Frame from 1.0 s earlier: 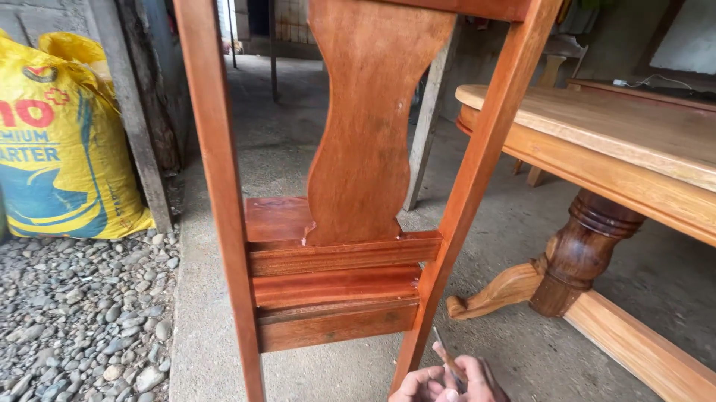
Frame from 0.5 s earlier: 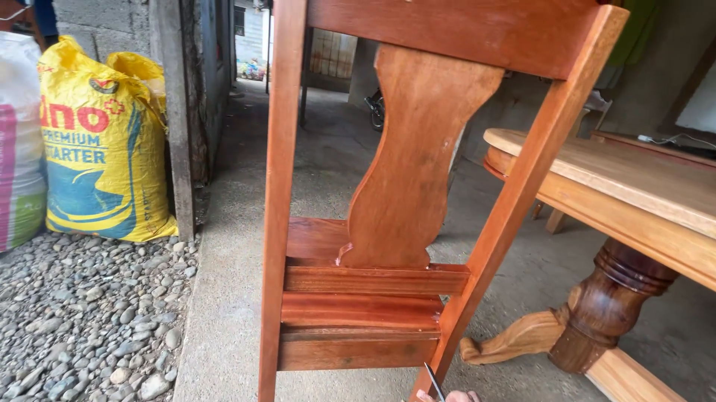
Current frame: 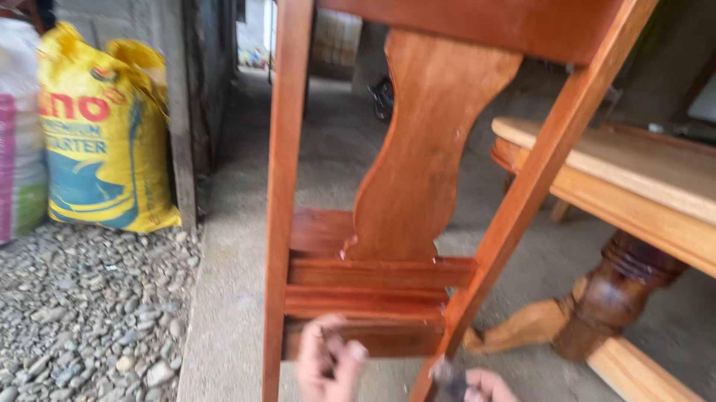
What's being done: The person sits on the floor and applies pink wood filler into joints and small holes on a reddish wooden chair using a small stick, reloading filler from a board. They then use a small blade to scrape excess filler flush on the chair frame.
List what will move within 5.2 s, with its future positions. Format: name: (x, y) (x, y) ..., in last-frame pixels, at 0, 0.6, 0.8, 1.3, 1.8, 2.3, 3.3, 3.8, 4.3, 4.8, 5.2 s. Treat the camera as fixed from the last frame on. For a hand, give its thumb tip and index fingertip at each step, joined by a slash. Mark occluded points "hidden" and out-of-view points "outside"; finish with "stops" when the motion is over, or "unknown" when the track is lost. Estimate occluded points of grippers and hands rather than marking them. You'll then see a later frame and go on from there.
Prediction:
small dark metal scraper blade: (450, 382) (440, 236) (427, 235) (419, 233) (423, 235) (420, 235) (472, 240) (440, 320) (432, 326) (465, 252) (418, 240)
small wooden stick: (328, 348) (226, 285) (228, 284) (228, 284) (228, 285) (226, 285) (206, 326) (370, 318) (373, 321) (203, 304) (253, 297)
left hand: (344, 339)/(335, 323) (240, 277)/(243, 260) (240, 278)/(247, 265) (243, 279)/(249, 266) (243, 280)/(249, 266) (241, 280)/(248, 266) (225, 305)/(226, 284) (414, 331)/(399, 305) (408, 325)/(407, 316) (244, 283)/(235, 285) (255, 292)/(261, 285)
right hand: (480, 379)/(476, 367) (462, 234)/(453, 232) (445, 237)/(439, 230) (443, 233)/(431, 226) (446, 235)/(436, 229) (445, 237)/(433, 228) (480, 244)/(480, 237) (448, 323)/(449, 307) (443, 329)/(446, 313) (479, 248)/(484, 242) (440, 241)/(436, 237)

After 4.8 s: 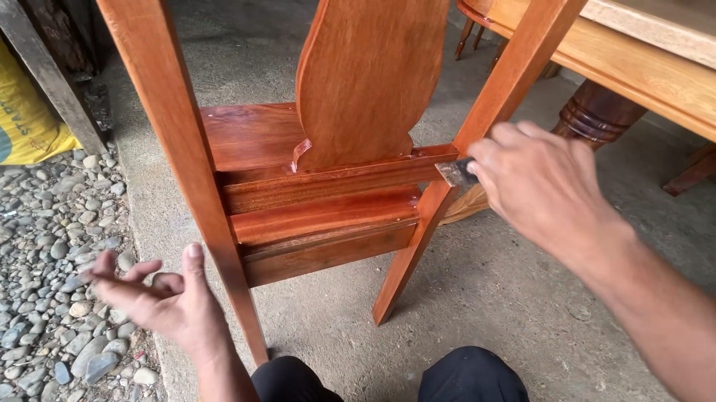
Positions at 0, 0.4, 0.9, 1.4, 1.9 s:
small dark metal scraper blade: (462, 172) (410, 165) (414, 170) (446, 237) (384, 280)
small wooden stick: (129, 286) (200, 259) (200, 262) hidden hidden
left hand: (183, 249)/(170, 250) (201, 255)/(207, 241) (206, 260)/(208, 243) (302, 265)/(309, 265) (359, 260)/(361, 258)
right hand: (479, 167)/(484, 158) (440, 164)/(433, 159) (445, 180)/(432, 166) (457, 242)/(457, 228) (395, 289)/(391, 273)

